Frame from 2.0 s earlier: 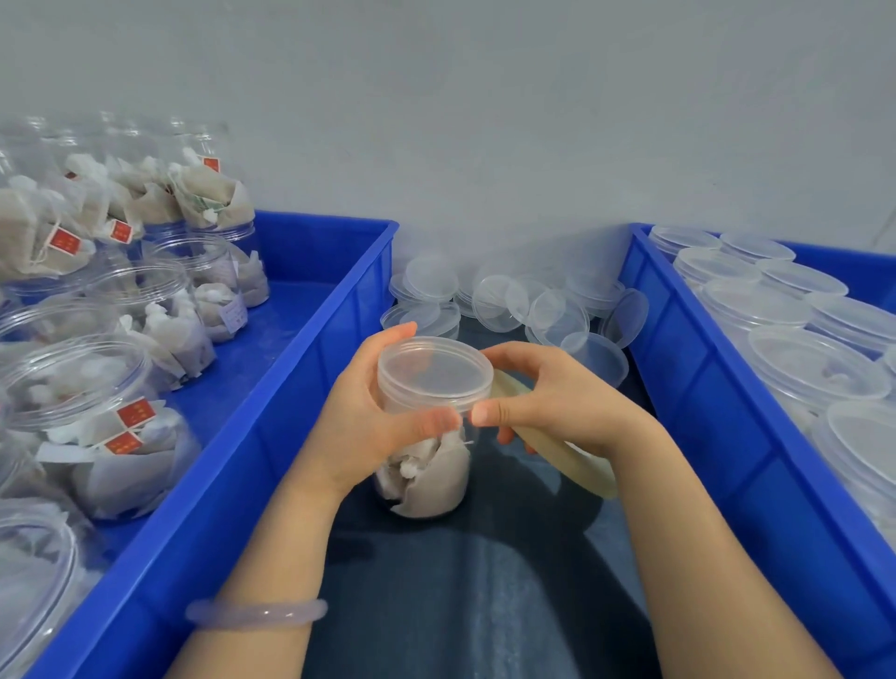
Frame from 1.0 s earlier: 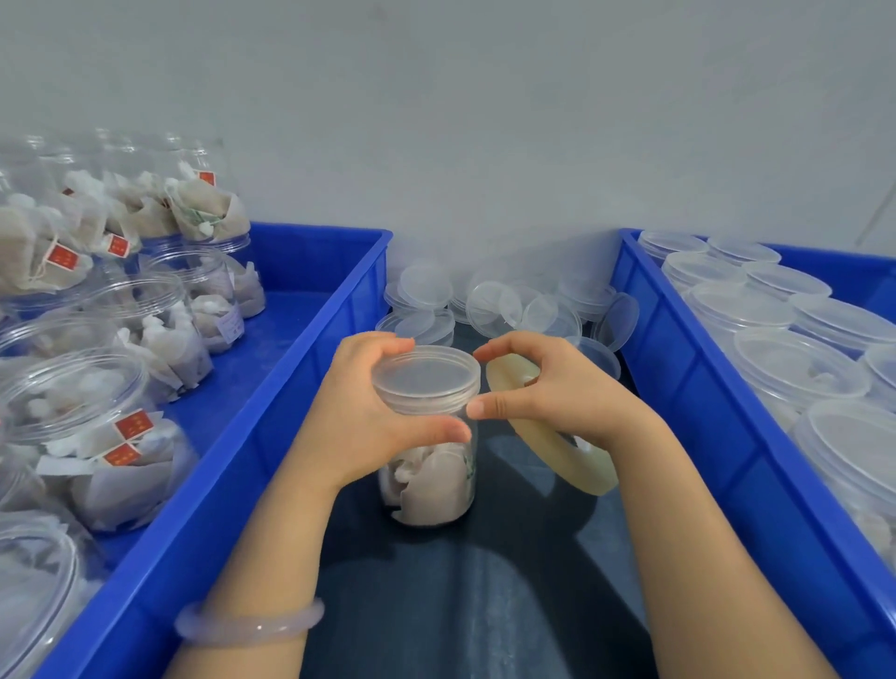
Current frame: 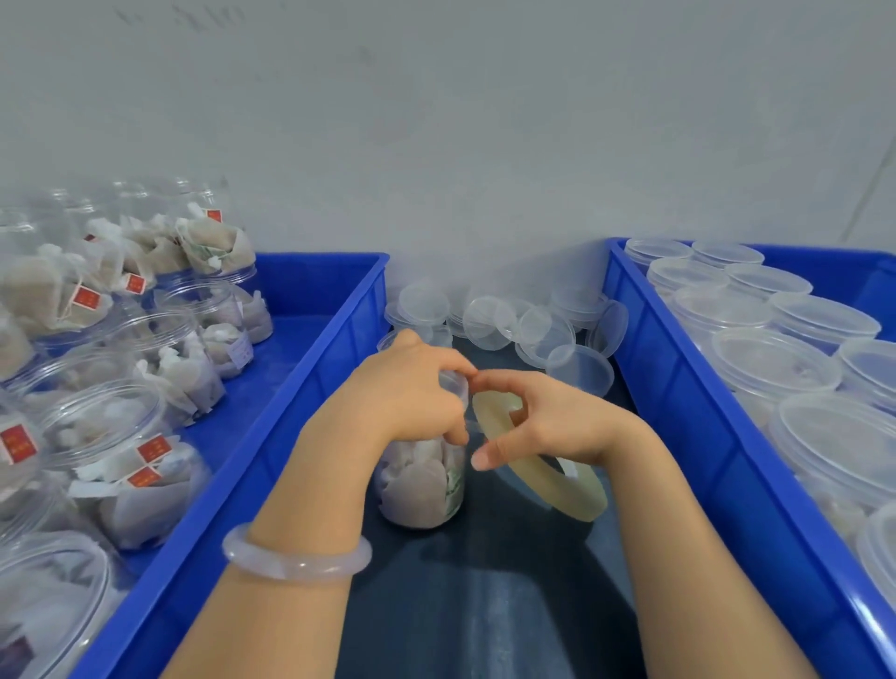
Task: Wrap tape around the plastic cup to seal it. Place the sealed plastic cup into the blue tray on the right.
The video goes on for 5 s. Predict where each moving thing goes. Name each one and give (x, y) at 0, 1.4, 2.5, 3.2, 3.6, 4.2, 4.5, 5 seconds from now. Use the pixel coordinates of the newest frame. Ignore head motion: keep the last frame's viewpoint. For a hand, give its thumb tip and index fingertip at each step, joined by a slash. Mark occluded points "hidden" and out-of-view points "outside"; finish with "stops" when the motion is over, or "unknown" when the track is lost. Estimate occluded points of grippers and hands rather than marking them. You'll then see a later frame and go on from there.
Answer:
clear plastic cup of tea bags: (421, 459) (428, 445) (431, 428) (436, 464) hidden outside outside (786, 251)
roll of clear yellowish tape: (540, 456) (576, 528) (570, 454) stops
left hand: (466, 430)/(487, 367) (459, 383)/(461, 376) (392, 333)/(414, 354) (402, 354)/(450, 370) unknown
right hand: (466, 465)/(448, 394) (489, 461)/(504, 476) (463, 316)/(426, 348) (479, 355)/(451, 371) outside/(867, 161) outside outside (783, 254)/(772, 252)

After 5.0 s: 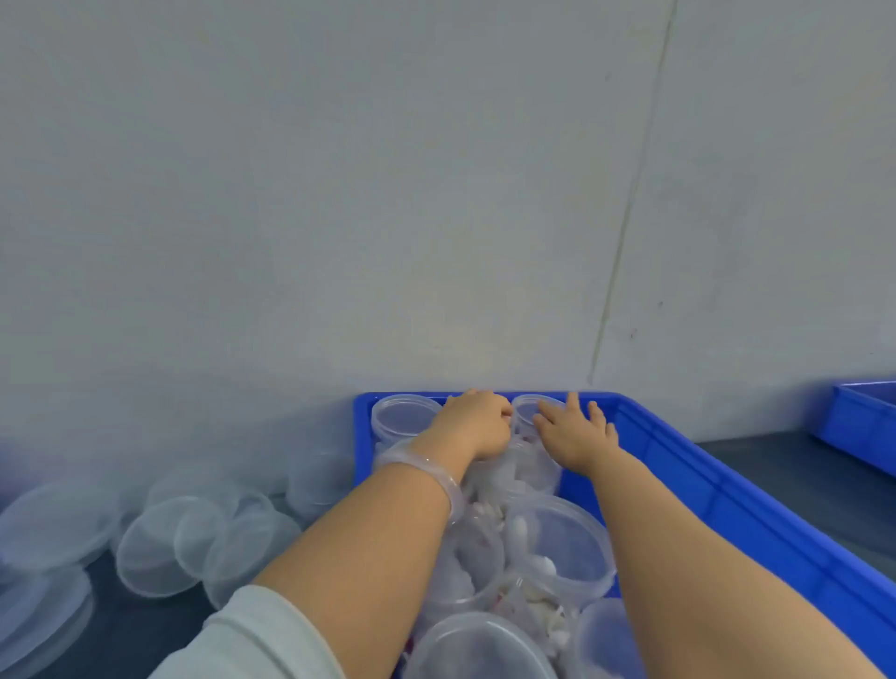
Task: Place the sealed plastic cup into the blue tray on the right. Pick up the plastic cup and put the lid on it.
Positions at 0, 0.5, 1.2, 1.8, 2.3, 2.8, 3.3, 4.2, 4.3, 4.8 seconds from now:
clear plastic cup of tea bags: (533, 427) (531, 449) stops
clear plastic cup of tea bags: outside outside outside (62, 573) outside outside outside outside outside outside
translucent round plastic lid: (282, 654) (282, 654) (282, 654) (282, 654) (284, 625) outside outside outside outside outside
left hand: (501, 412)/(510, 413) (105, 464)/(134, 413) outside outside outside outside outside outside outside outside
right hand: (539, 414)/(533, 405) (138, 472)/(180, 426) outside outside (207, 653)/(307, 585) outside outside outside outside outside

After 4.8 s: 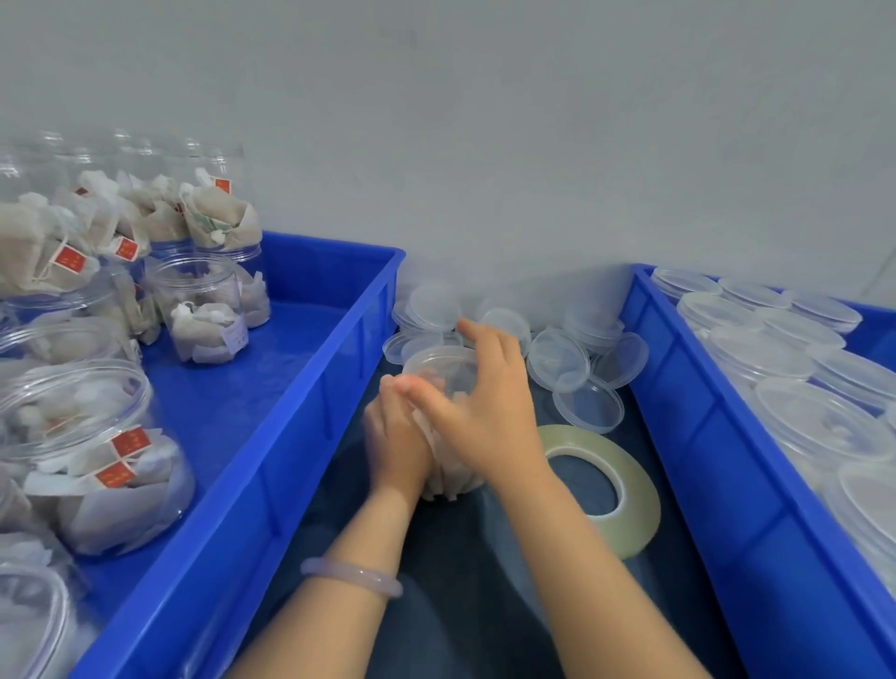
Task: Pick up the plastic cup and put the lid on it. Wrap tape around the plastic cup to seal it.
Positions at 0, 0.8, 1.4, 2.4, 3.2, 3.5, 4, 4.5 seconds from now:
roll of clear yellowish tape: (585, 487) (567, 481) (529, 452) (535, 398) (530, 400) (547, 419) (549, 419) (536, 411)
clear plastic cup of tea bags: (447, 431) (442, 407) (442, 407) (453, 412) (453, 410) stops
translucent round plastic lid: (444, 372) (444, 369) (444, 369) (455, 369) (454, 368) (463, 369) stops
left hand: (405, 374)/(427, 405) (502, 495)/(508, 459) (488, 465)/(496, 476) (507, 424)/(442, 364) (514, 429)/(435, 341) (532, 415)/(493, 400) (511, 392)/(483, 390) (489, 391)/(477, 382)
right hand: (392, 376)/(451, 318) (513, 503)/(519, 478) (501, 474)/(493, 460) (481, 404)/(495, 406) (525, 400)/(488, 399) (532, 398)/(489, 392) (526, 400)/(485, 396) (491, 397)/(498, 407)

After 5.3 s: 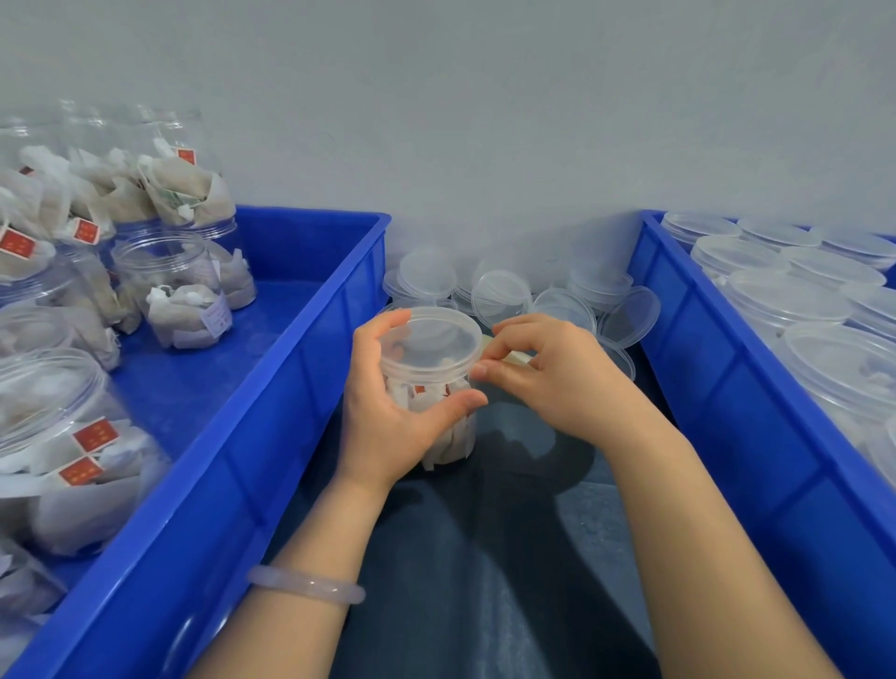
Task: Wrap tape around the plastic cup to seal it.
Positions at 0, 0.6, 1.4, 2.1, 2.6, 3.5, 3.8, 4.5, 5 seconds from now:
roll of clear yellowish tape: (521, 367) (547, 410) (600, 410) (586, 423) (576, 407) (579, 419) (584, 414) (594, 424) (566, 420)
clear plastic cup of tea bags: (430, 388) (426, 391) (473, 436) (441, 417) (434, 426) (444, 428) (441, 435) (455, 436) (433, 415)
translucent round plastic lid: (430, 340) (421, 341) (464, 350) (434, 340) (429, 346) (445, 345) (444, 352) (461, 347) (430, 332)
left hand: (484, 396)/(414, 313) (470, 384)/(411, 308) (475, 385)/(471, 316) (463, 358)/(436, 293) (457, 360)/(439, 298) (484, 363)/(454, 299) (465, 366)/(447, 306) (506, 345)/(471, 306) (484, 347)/(423, 284)
right hand: (466, 365)/(473, 374) (463, 387)/(473, 343) (501, 366)/(490, 325) (514, 356)/(495, 329) (489, 366)/(484, 357) (493, 377)/(484, 333) (508, 362)/(498, 354) (493, 351)/(480, 351) (500, 349)/(469, 330)

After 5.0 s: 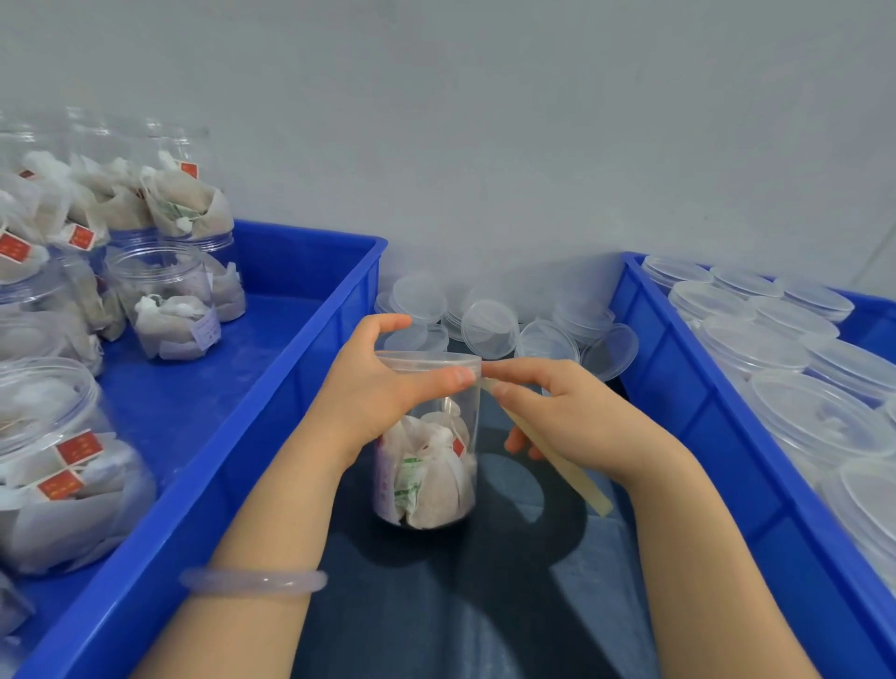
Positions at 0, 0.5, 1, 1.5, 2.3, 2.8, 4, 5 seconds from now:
roll of clear yellowish tape: (552, 451) (567, 435) (577, 455) (583, 456) (536, 406) (523, 409) (510, 560) (568, 466)
clear plastic cup of tea bags: (426, 441) (443, 451) (444, 442) (444, 450) (431, 442) (430, 452) (407, 431) (436, 425)
translucent round plastic lid: (428, 361) (443, 371) (449, 367) (455, 375) (436, 368) (446, 387) hidden (441, 374)
left hand: (479, 378)/(420, 312) (476, 393)/(444, 317) (479, 405)/(434, 314) (476, 419)/(464, 349) (487, 408)/(444, 327) (490, 444)/(470, 378) (449, 389)/(447, 363) (416, 350)/(436, 337)
right hand: (492, 380)/(462, 359) (483, 385)/(479, 359) (499, 396)/(487, 375) (490, 397)/(476, 376) (487, 388)/(476, 370) (470, 423)/(470, 378) (487, 524)/(485, 533) (467, 445)/(467, 414)

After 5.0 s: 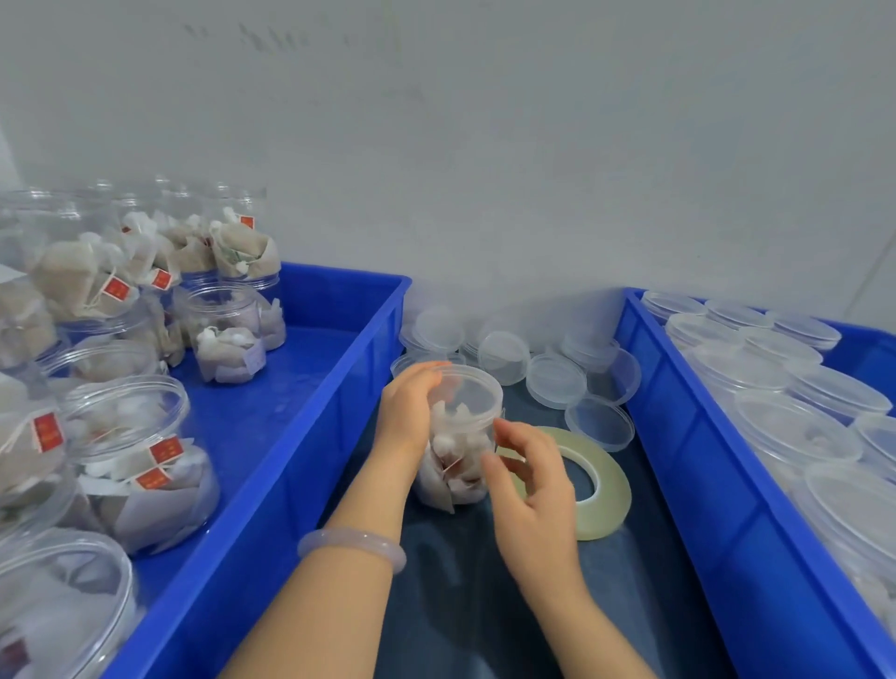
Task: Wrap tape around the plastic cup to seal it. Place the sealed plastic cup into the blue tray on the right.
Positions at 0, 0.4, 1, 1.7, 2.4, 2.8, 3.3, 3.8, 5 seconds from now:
clear plastic cup of tea bags: (456, 438) (460, 440) (467, 447) (470, 452) (620, 306) outside (867, 381) (859, 384) hidden
translucent round plastic lid: (461, 393) (469, 394) (475, 394) (473, 405) (625, 235) outside (875, 360) (862, 354) hidden
left hand: (439, 373)/(456, 362) (447, 374)/(453, 372) (447, 352)/(473, 365) (447, 362)/(478, 372) (577, 227)/(609, 221) (890, 232)/(874, 237) (849, 361)/(850, 351) (853, 381)/(844, 352) (273, 310)/(231, 263)
right hand: (484, 452)/(484, 424) (461, 381)/(489, 367) (496, 368)/(486, 369) (512, 385)/(487, 368) (694, 208)/(657, 196) outside outside/(895, 374) (869, 365)/(851, 377) (301, 317)/(296, 297)

